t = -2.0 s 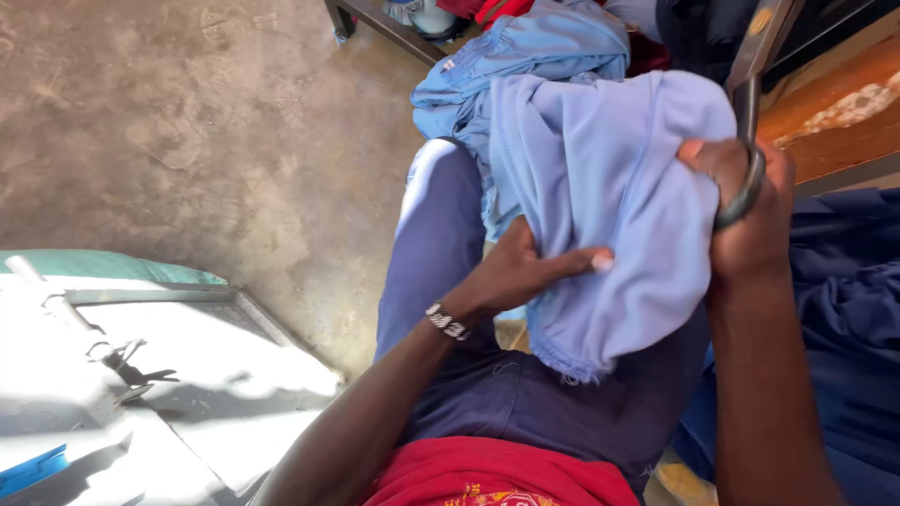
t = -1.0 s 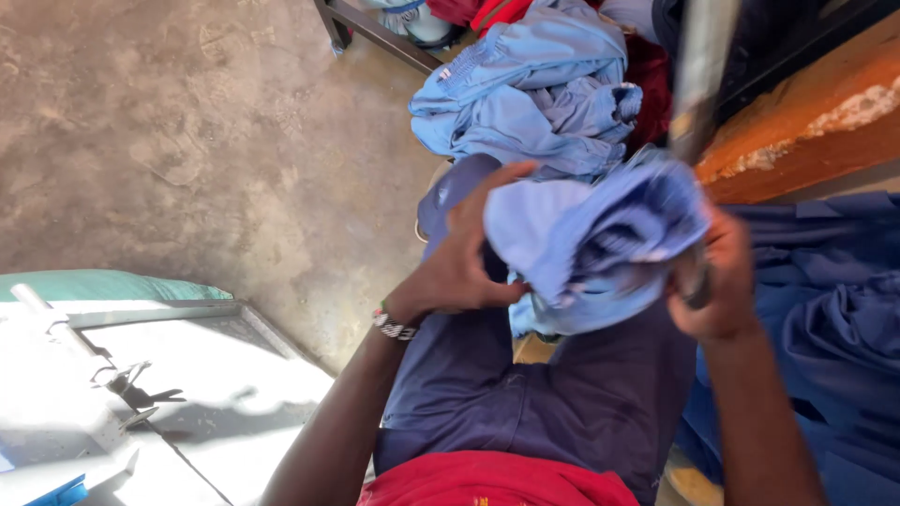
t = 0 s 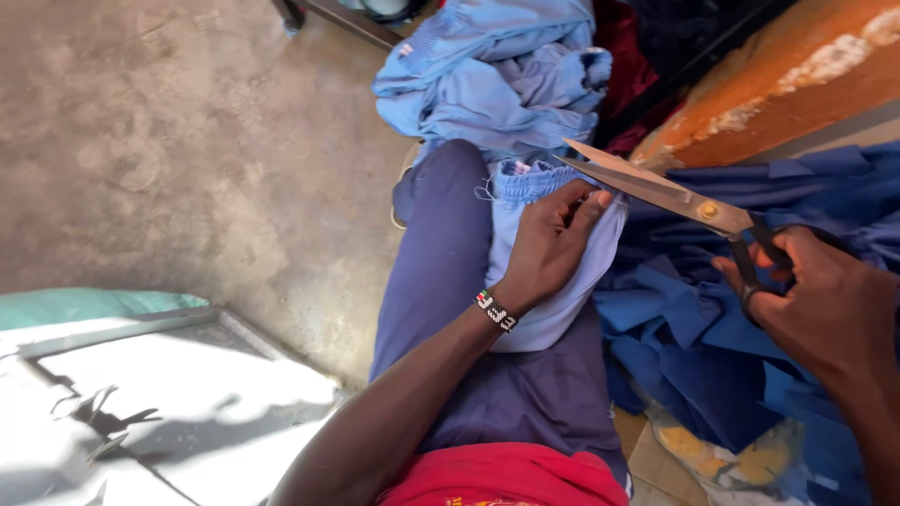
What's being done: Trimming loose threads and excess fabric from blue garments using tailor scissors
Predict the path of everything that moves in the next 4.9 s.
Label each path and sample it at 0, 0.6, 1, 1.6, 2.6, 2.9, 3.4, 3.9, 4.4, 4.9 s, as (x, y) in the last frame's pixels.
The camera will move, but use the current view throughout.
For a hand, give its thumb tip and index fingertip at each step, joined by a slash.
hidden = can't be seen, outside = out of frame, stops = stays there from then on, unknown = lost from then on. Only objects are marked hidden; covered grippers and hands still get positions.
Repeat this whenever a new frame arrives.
large black-handled tailor scissors: (707, 211) (770, 258) (760, 241) (774, 250) (764, 223) (655, 130) (487, 105) (562, 104) (879, 91) (536, 132)
light blue elastic-waist trousers: (551, 260) (586, 267) (583, 262) (585, 267) (575, 259) (568, 255) (456, 255) (477, 247) (633, 252) (502, 267)
left hand: (606, 194)/(598, 219) (607, 182)/(610, 182) (602, 176)/(603, 177) (613, 187)/(611, 188) (520, 158)/(530, 151) (388, 195)/(339, 156) (406, 269)/(399, 236) (420, 254)/(369, 169) (618, 261)/(633, 192) (471, 264)/(475, 243)
right hand: (727, 263)/(770, 258) (784, 315)/(845, 322) (787, 307)/(844, 296) (849, 327)/(829, 291) (762, 291)/(831, 300) (614, 212)/(641, 212) (479, 198)/(496, 169) (564, 190)/(577, 180) (722, 179)/(777, 195) (523, 190)/(561, 200)

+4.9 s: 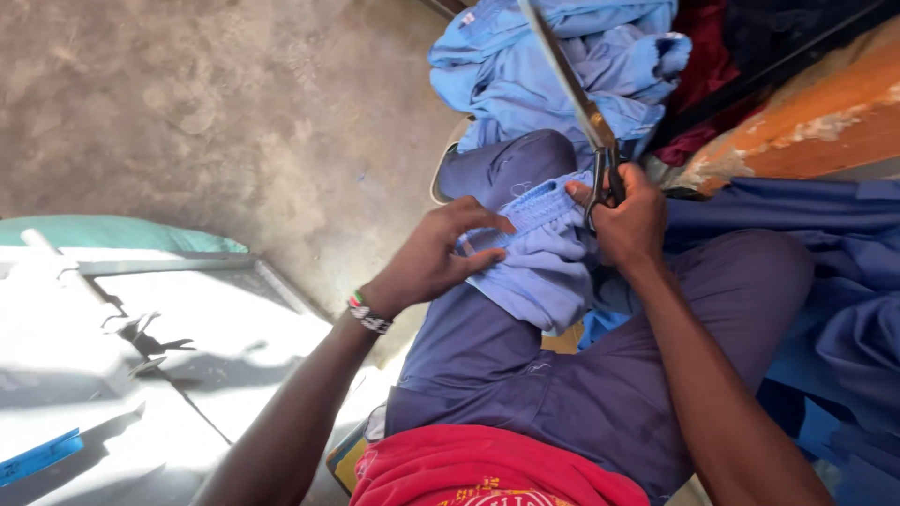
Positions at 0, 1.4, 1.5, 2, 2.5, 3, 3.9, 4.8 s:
large black-handled tailor scissors: (595, 124) (638, 245) (634, 244) (691, 173) (691, 109) outside (661, 209) (644, 229)
light blue elastic-waist trousers: (537, 260) (514, 262) (512, 262) (517, 249) (552, 259) (703, 223) (592, 194) (574, 221)
left hand: (506, 253)/(514, 231) (454, 242)/(481, 228) (449, 244)/(480, 231) (433, 177)/(424, 153) (627, 251)/(659, 210) (720, 246)/(732, 218) (611, 150)/(611, 151) (594, 175)/(588, 178)
right hand: (570, 184)/(609, 199) (688, 327)/(743, 288) (687, 323)/(747, 285) (684, 271)/(747, 263) (642, 213)/(669, 213) (805, 200)/(865, 210) (619, 304)/(691, 279) (635, 307)/(682, 288)

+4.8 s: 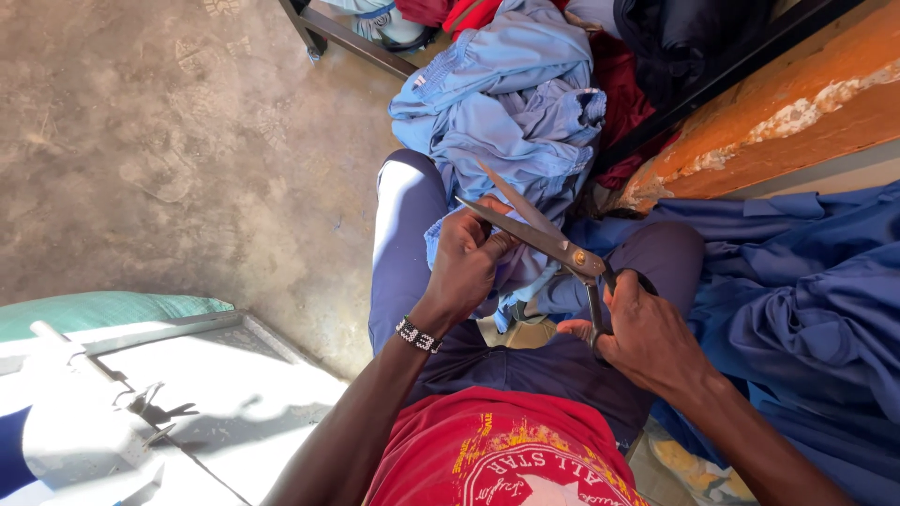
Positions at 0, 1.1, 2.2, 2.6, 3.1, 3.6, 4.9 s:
large black-handled tailor scissors: (578, 257) (663, 153) (589, 282) (589, 284) (577, 295) (587, 267) (564, 297)
light blue elastic-waist trousers: (513, 264) (552, 263) (534, 290) (533, 289) (529, 307) (518, 298) (506, 317)
left hand: (525, 227)/(520, 230) (544, 260)/(553, 257) (533, 261)/(539, 260) (529, 263)/(537, 255) (524, 280)/(524, 275) (523, 289)/(525, 284) (506, 292)/(502, 289)
right hand: (580, 322)/(613, 303) (584, 236)/(612, 238) (569, 363)/(627, 331) (568, 364)/(625, 331) (558, 372)/(622, 340) (588, 340)/(629, 330) (548, 377)/(600, 345)

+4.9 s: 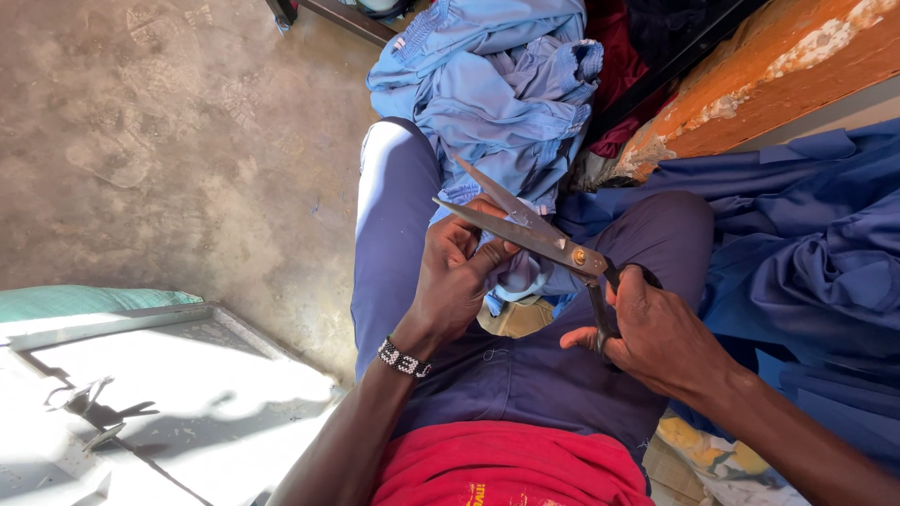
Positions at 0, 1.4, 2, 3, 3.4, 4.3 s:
large black-handled tailor scissors: (578, 256) (677, 103) (531, 112) (551, 105) (613, 170) (648, 181)
light blue elastic-waist trousers: (523, 267) (541, 274) (511, 266) (528, 254) (517, 247) (514, 252)
left hand: (521, 239)/(516, 235) (472, 251)/(490, 269) (482, 212)/(491, 190) (492, 200)/(524, 175) (479, 192)/(496, 185) (406, 166)/(412, 138)
right hand: (564, 347)/(622, 307) (617, 201)/(646, 172) (513, 209)/(558, 178) (552, 181)/(582, 165) (636, 250)/(694, 218) (699, 250)/(759, 210)

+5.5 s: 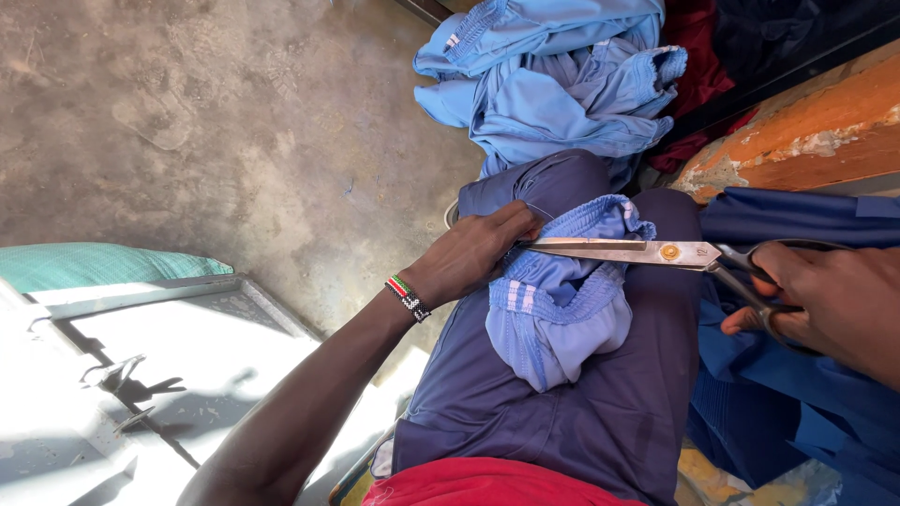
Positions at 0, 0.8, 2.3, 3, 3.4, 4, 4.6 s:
large black-handled tailor scissors: (669, 253) (696, 253) (672, 257) (650, 266) (636, 146) (615, 188) (595, 225)
light blue elastic-waist trousers: (562, 295) (564, 292) (564, 293) (563, 293) (564, 292) (735, 177) (527, 200)
left hand: (498, 248)/(532, 241) (497, 250)/(526, 251) (514, 233)/(513, 237) (510, 226)/(511, 233) (493, 272)/(480, 261) (533, 41)/(551, 11) (443, 274)/(452, 230)
right hand: (752, 311)/(773, 284) (744, 325)/(811, 302) (713, 327)/(770, 292) (706, 330)/(761, 310) (627, 226)/(661, 218) unknown

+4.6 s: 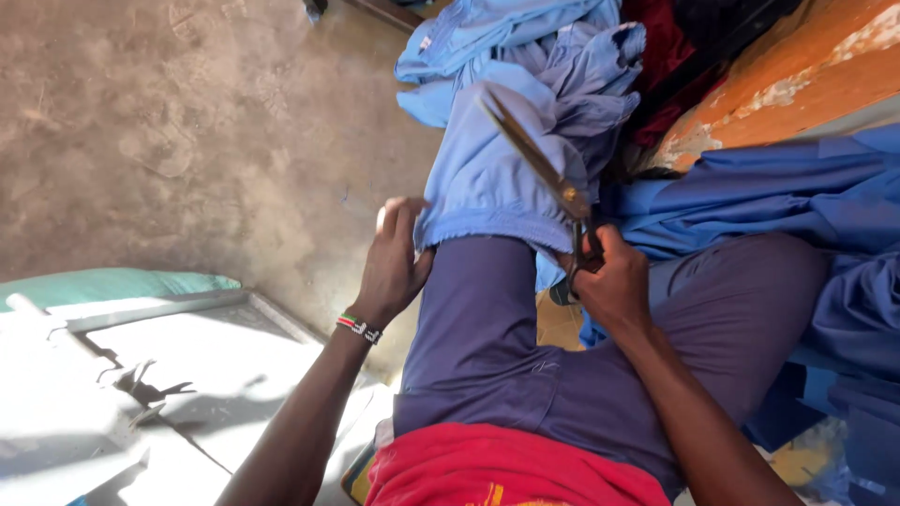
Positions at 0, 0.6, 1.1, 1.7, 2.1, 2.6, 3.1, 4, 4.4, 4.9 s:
large black-handled tailor scissors: (568, 194) (585, 199) (576, 197) (578, 203) (627, 232) (619, 254) (606, 250) (644, 263) (639, 266) (600, 259)
light blue elastic-waist trousers: (499, 176) (493, 171) (490, 182) (481, 190) (484, 190) (487, 186) (486, 179) (482, 185) (487, 185) (490, 186)
left hand: (424, 253)/(427, 209) (493, 199)/(489, 204) (491, 238)/(473, 216) (460, 226)/(464, 223) (463, 246)/(480, 247) (450, 234)/(469, 235) (443, 228)/(465, 229) (479, 237)/(475, 238) (466, 228)/(470, 232) (464, 221)/(474, 231)
right hand: (556, 254)/(590, 257) (564, 258)/(598, 266) (559, 256)/(593, 261) (569, 263)/(604, 263) (645, 296)/(695, 282) (657, 308)/(697, 294) (675, 301)/(683, 288) (669, 320)/(734, 320) (661, 324)/(718, 321) (628, 314)/(678, 289)

